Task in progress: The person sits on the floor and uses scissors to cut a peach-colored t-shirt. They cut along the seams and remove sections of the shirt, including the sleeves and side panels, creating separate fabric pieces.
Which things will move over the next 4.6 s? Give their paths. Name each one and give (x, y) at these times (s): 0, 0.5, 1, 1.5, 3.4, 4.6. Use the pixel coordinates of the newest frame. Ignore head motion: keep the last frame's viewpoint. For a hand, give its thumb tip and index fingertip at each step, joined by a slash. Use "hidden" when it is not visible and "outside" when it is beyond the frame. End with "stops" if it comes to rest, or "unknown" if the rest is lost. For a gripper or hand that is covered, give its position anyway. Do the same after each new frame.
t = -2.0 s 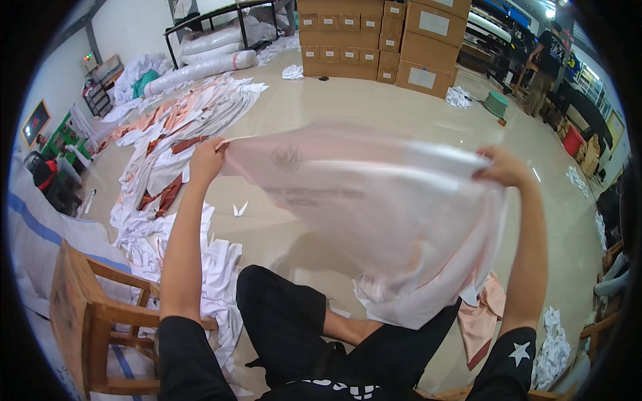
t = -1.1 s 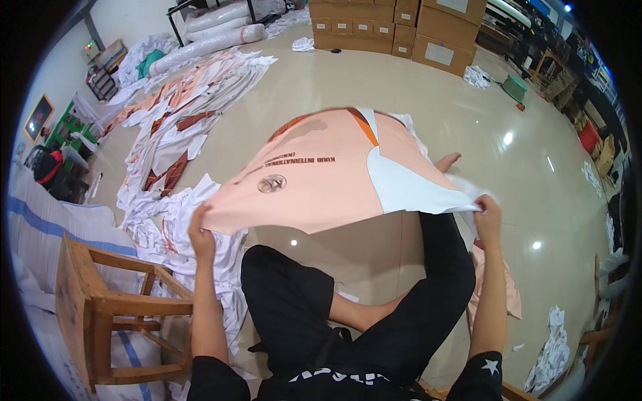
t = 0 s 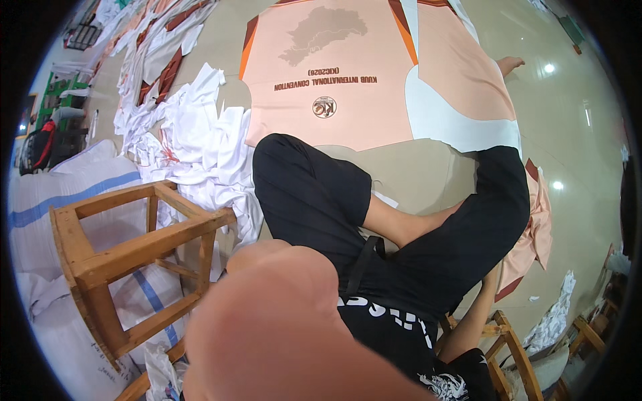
peach printed t-shirt fabric: (366, 62) (366, 62) (366, 62) (366, 62) (354, 96) (354, 91)
black scissors: hidden hidden hidden (542, 241) (409, 176) (409, 173)
left hand: (390, 384)/(417, 387) (414, 360)/(433, 358) (427, 174)/(442, 158) (281, 135)/(259, 102) (385, 150)/(386, 149) (386, 144)/(386, 146)
right hand: (479, 249)/(479, 249) (475, 251)/(476, 250) (477, 250)/(478, 248) (527, 254)/(527, 252) (404, 183)/(416, 208) (402, 179)/(414, 203)

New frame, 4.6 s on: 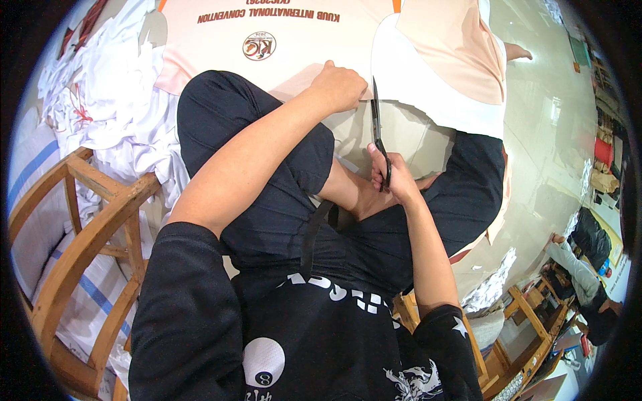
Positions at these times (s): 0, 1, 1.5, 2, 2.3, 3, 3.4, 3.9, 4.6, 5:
peach printed t-shirt fabric: (346, 30) (354, 23) (352, 16) (353, 4) (351, 0) outside outside outside outside outside
black scissors: (378, 137) (374, 118) (372, 118) (371, 108) (369, 99) (366, 98) (368, 84) (363, 82) (363, 65) (360, 63)
left hand: (353, 95)/(352, 96) (347, 93)/(344, 91) (345, 90)/(343, 87) (335, 90)/(332, 84) (335, 88)/(332, 84) (330, 81)/(326, 77) (322, 74)/(318, 70) (318, 70)/(311, 67) (311, 62)/(304, 61) (308, 59)/(301, 58)
right hand: (370, 143)/(378, 172) (367, 125)/(372, 159) (361, 125)/(368, 154) (361, 110)/(361, 144) (357, 101)/(362, 133) (351, 101)/(355, 131) (356, 78)/(360, 111) (349, 80)/(351, 109) (349, 62)/(351, 90) (347, 57)/(349, 85)

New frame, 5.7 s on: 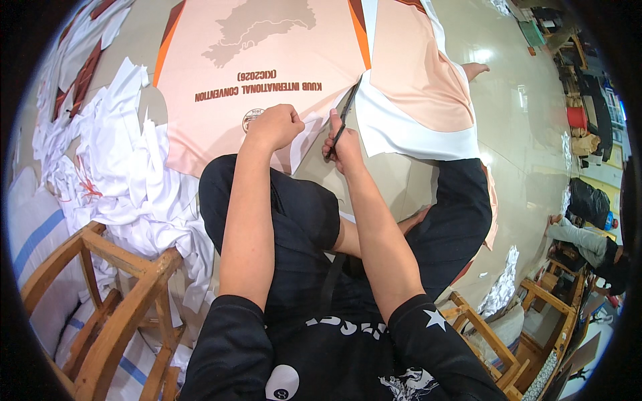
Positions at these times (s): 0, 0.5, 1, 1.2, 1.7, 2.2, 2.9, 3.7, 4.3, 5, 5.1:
peach printed t-shirt fabric: (325, 60) (325, 60) (325, 60) (325, 61) (325, 60) (326, 59) (323, 57) (322, 56) (325, 51) (311, 74) (306, 82)
black scissors: (344, 116) (342, 111) (342, 103) (340, 104) (338, 100) (342, 94) (340, 94) (340, 94) (350, 134) (365, 171) (357, 181)
left hand: (297, 125)/(290, 125) (296, 125)/(289, 125) (293, 125)/(286, 123) (293, 124)/(286, 123) (293, 125)/(287, 125) (292, 124)/(287, 124) (296, 124)/(289, 124) (296, 125)/(289, 125) (262, 117)/(251, 104) (201, 170)/(178, 132) (196, 179)/(172, 142)
right hand: (334, 110)/(328, 134) (335, 103)/(327, 129) (336, 93)/(331, 119) (333, 93)/(328, 118) (328, 92)/(315, 110) (336, 84)/(319, 96) (335, 84)/(316, 93) (333, 87)/(318, 94) (341, 150)/(347, 168) (364, 193)/(379, 198) (356, 206)/(373, 212)

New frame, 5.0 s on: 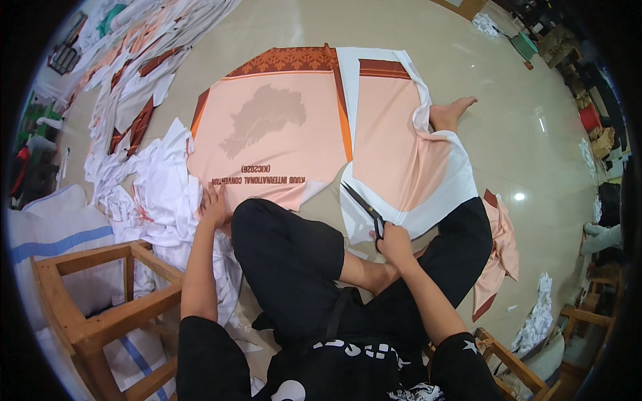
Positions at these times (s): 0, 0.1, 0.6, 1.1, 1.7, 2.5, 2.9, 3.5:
peach printed t-shirt fabric: (323, 135) (319, 143) (311, 151) stops
black scissors: (371, 213) (364, 221) (378, 209) (350, 222) (345, 207) (345, 209) (344, 211) (343, 196)
left hand: (237, 215)/(220, 183) (233, 222)/(215, 190) (265, 185)/(255, 177) (322, 190)/(317, 185) stops
right hand: (371, 232)/(387, 235) (364, 243)/(381, 248) (370, 225)/(374, 240) (353, 227)/(355, 254) (344, 210)/(348, 237) (338, 214)/(349, 236) (336, 217)/(346, 238) (335, 201)/(345, 224)

